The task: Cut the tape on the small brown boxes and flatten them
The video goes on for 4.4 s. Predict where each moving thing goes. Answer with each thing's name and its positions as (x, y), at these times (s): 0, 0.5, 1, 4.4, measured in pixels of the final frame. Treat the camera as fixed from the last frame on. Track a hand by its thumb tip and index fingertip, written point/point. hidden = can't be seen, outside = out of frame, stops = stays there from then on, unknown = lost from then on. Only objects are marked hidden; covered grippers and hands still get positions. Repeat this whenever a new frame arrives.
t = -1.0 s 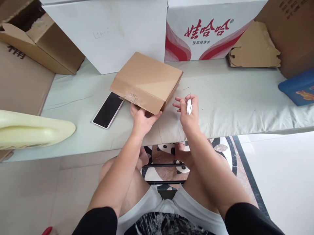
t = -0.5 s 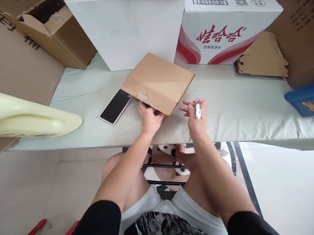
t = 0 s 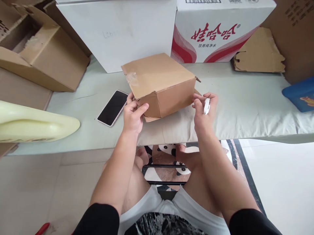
small brown cardboard box: (159, 87) (164, 93) (166, 92) (164, 120)
white utility knife: (207, 106) (210, 105) (213, 104) (211, 108)
left hand: (148, 103)/(143, 110) (136, 109)/(138, 108) (136, 109)/(135, 111) (138, 97)/(142, 103)
right hand: (197, 100)/(204, 98) (198, 102)/(203, 100) (196, 102)/(206, 99) (199, 104)/(196, 100)

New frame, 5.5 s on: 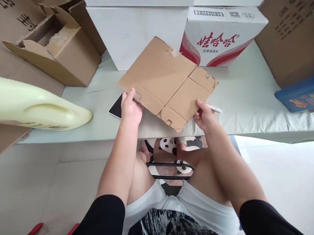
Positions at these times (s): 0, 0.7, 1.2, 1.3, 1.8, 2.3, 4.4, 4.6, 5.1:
small brown cardboard box: (168, 84) (293, 55) hidden hidden hidden hidden hidden hidden hidden
white utility knife: (212, 108) outside (269, 76) (256, 78) (105, 56) (53, 43) (224, 136) (222, 131) (221, 113)
small brown cardboard box: (60, 51) (60, 51) (60, 51) (60, 51) (60, 51) (66, 56) (182, 106) (184, 106) (192, 95)
left hand: (134, 87)/(133, 87) (156, 99)/(154, 99) (150, 96)/(150, 98) (145, 95)/(146, 97) (124, 97)/(123, 94) (143, 106)/(141, 108) (150, 80)/(148, 90) (151, 81)/(149, 90) (152, 84)/(152, 89)
right hand: (196, 98)/(199, 103) (305, 86)/(307, 83) (249, 77)/(252, 72) (238, 79)/(240, 74) (108, 72)/(94, 73) (61, 61)/(49, 55) (206, 133)/(195, 130) (212, 132)/(196, 124) unknown

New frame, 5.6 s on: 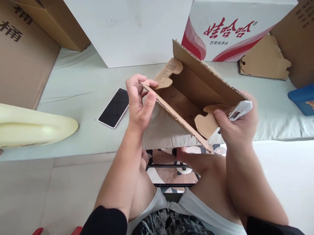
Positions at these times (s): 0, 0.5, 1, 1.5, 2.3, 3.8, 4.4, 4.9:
white utility knife: (239, 112) (232, 133) (246, 117) (247, 115) (246, 113) (259, 154) (274, 161) (263, 154)
small brown cardboard box: (194, 99) (181, 108) (183, 107) (183, 107) (182, 107) (179, 105) stops
left hand: (154, 96)/(149, 77) (162, 98)/(152, 77) (163, 94)/(157, 83) (162, 94)/(157, 82) (162, 94)/(156, 82) (163, 93)/(155, 79) stops
right hand: (214, 110)/(231, 90) (213, 145)/(208, 110) (281, 101)/(237, 108) (269, 108)/(243, 124) (236, 109)/(223, 113) (246, 136)/(243, 136) (263, 144)/(258, 146) (251, 137)/(249, 140)

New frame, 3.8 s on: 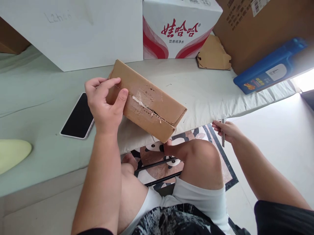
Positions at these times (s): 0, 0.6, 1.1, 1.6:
white utility knife: (223, 131) (233, 134) (225, 130) (221, 131)
right hand: (213, 119)/(211, 120) (224, 123)/(221, 125) (216, 119)/(215, 122) (211, 120)/(209, 122)

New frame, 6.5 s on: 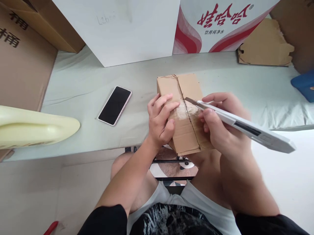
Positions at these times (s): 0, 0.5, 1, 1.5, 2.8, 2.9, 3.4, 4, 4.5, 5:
white utility knife: (238, 123) (231, 128) (225, 129) (226, 128) (230, 132) (229, 132) (226, 138) (227, 137) (234, 143) (232, 143)
right hand: (202, 109)/(200, 105) (197, 112)/(194, 108) (194, 114)/(191, 109) (193, 114)/(190, 109) (197, 117)/(193, 114) (197, 116)/(192, 114) (198, 119)/(193, 118) (197, 121)/(191, 119) (205, 125)/(198, 125) (200, 124)/(195, 126)

